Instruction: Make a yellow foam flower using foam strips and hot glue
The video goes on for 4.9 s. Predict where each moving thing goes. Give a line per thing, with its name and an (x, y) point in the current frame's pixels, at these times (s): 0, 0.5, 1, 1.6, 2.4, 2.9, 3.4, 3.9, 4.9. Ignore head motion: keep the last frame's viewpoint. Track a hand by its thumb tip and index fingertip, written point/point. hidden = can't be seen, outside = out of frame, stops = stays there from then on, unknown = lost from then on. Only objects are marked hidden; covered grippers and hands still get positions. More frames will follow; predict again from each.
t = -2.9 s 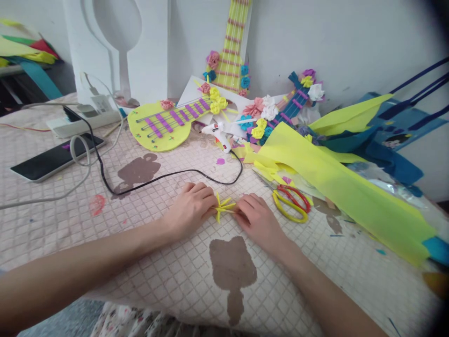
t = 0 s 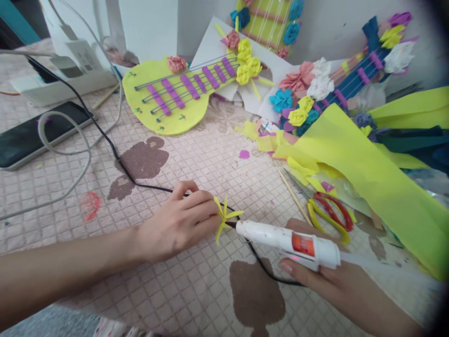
yellow foam strip flower: (224, 219) (226, 225) (227, 230) (227, 232) (229, 241) (229, 240) (229, 242) (232, 232) (230, 223)
white hot glue gun: (291, 245) (311, 214) (283, 213) (307, 206) (320, 193) (293, 200) (295, 201) (297, 211) (321, 200)
left hand: (216, 218)/(221, 224) (218, 223)/(222, 228) (220, 227)/(224, 233) (218, 230)/(222, 235) (221, 235)/(221, 243) (219, 235)/(221, 242) (222, 238)/(221, 244) (219, 229)/(228, 234) (217, 223)/(221, 226)
right hand: (281, 262)/(287, 265) (295, 229)/(303, 253) (274, 220)/(272, 215) (296, 226)/(294, 233) (304, 211)/(307, 224) (285, 217)/(290, 222) (292, 214)/(292, 230) (290, 225)/(292, 243) (308, 212)/(304, 229)

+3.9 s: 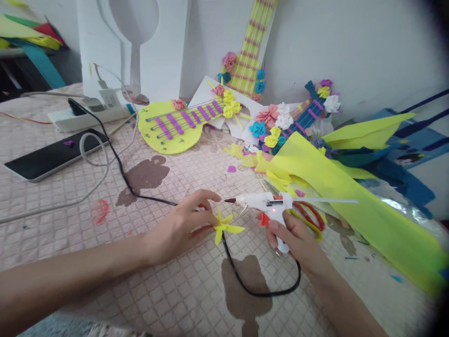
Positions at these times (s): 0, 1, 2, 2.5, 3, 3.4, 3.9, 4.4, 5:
white hot glue gun: (272, 208) (287, 198) (286, 243) (273, 247) (266, 244) (264, 245) (269, 243) (274, 242) (274, 242)
left hand: (212, 224)/(219, 228) (210, 221)/(214, 224) (214, 222)/(216, 223) (216, 222)/(223, 222) (217, 225)/(223, 228) (218, 225)/(222, 227) (215, 223)/(220, 226) (219, 233)/(221, 228) (221, 227)/(220, 224)
right hand: (268, 219)/(272, 237) (280, 208)/(281, 224) (275, 264)/(274, 267) (266, 264)/(270, 271) (262, 259)/(270, 269) (262, 261)/(266, 269) (266, 261)/(270, 267) (269, 262)/(263, 253) (268, 263)/(266, 261)

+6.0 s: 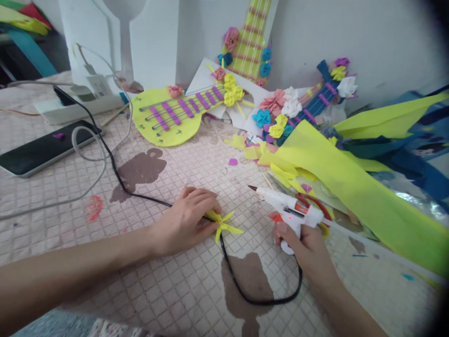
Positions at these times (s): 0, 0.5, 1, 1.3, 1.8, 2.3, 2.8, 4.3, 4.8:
yellow foam strip flower: (222, 225) (222, 224) (223, 224) (223, 226) (220, 223) (221, 227) (224, 226) (224, 236) (224, 236)
white hot glue gun: (291, 211) (264, 179) (265, 181) (272, 182) stops
left hand: (219, 223)/(221, 216) (216, 223)/(221, 216) (216, 222)/(222, 217) (217, 223)/(222, 217) (216, 223)/(222, 216) (212, 212)/(220, 207) (215, 216)/(219, 218) (223, 224)/(218, 226) unknown
right hand: (278, 222)/(271, 224) (256, 190)/(257, 185) (267, 203)/(273, 193) (274, 212)/(277, 223) (234, 240)/(222, 234) (253, 236)/(240, 230) (232, 266)/(241, 262) (255, 226)/(261, 238) (254, 235)/(255, 247)

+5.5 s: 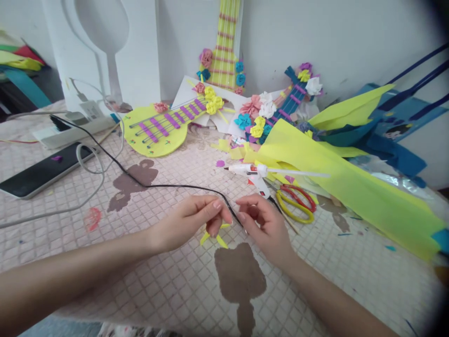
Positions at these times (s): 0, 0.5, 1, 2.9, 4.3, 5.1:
yellow foam strip flower: (213, 234) (213, 234) (213, 234) (204, 216) stops
wooden skewer: (286, 218) (286, 218) hidden (293, 208) (219, 203) (210, 212)
left hand: (225, 201)/(231, 225) (231, 218)/(226, 235) (207, 236)/(197, 231) (197, 208)/(199, 206) (199, 207)/(194, 207) (197, 215)/(195, 218)
right hand: (239, 215)/(238, 208) (238, 211)/(239, 219) (247, 212)/(255, 221) (305, 213)/(307, 216) (239, 215)/(237, 217) (222, 222)/(224, 226)

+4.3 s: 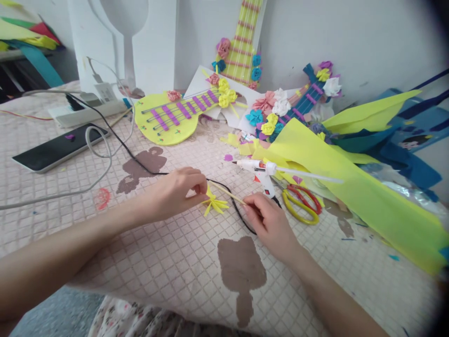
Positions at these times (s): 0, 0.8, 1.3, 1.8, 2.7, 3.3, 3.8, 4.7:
yellow foam strip flower: (213, 201) (214, 204) (217, 203) (222, 205) stops
wooden skewer: (229, 194) (219, 202) (232, 198) (228, 198) (224, 203) (224, 203) (220, 215) (209, 224)
left hand: (207, 197)/(202, 197) (203, 205)/(200, 207) (206, 206)/(203, 209) (213, 211)/(213, 215) (213, 211)/(210, 210) (209, 205)/(210, 207) (209, 204)/(207, 209) (220, 217)/(216, 215)
right hand: (246, 209)/(243, 211) (227, 214)/(229, 218) (233, 214)/(233, 210) (234, 211)/(235, 214) (233, 216)/(233, 218) (235, 215)/(234, 219) (233, 222)/(229, 223) (231, 222)/(224, 224)

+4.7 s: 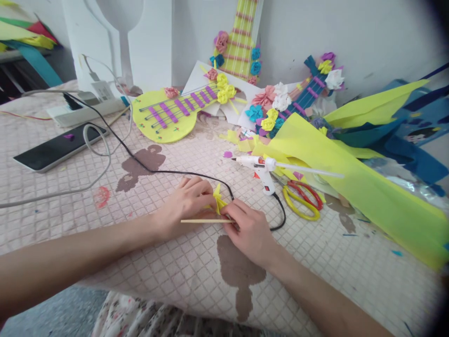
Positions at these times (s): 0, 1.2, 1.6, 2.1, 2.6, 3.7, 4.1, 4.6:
wooden skewer: (208, 221) (220, 211) (209, 207) (210, 205) (216, 205) (220, 205) stops
left hand: (218, 213)/(215, 212) (210, 207)/(214, 208) (208, 204)/(211, 209) (204, 202)/(208, 206) (202, 200)/(210, 204) (212, 208)/(208, 210) stops
right hand: (230, 218)/(223, 221) (229, 215)/(229, 214) (228, 213)/(221, 211) (227, 211)/(223, 210) (233, 207)/(228, 208) (229, 207)/(225, 208) stops

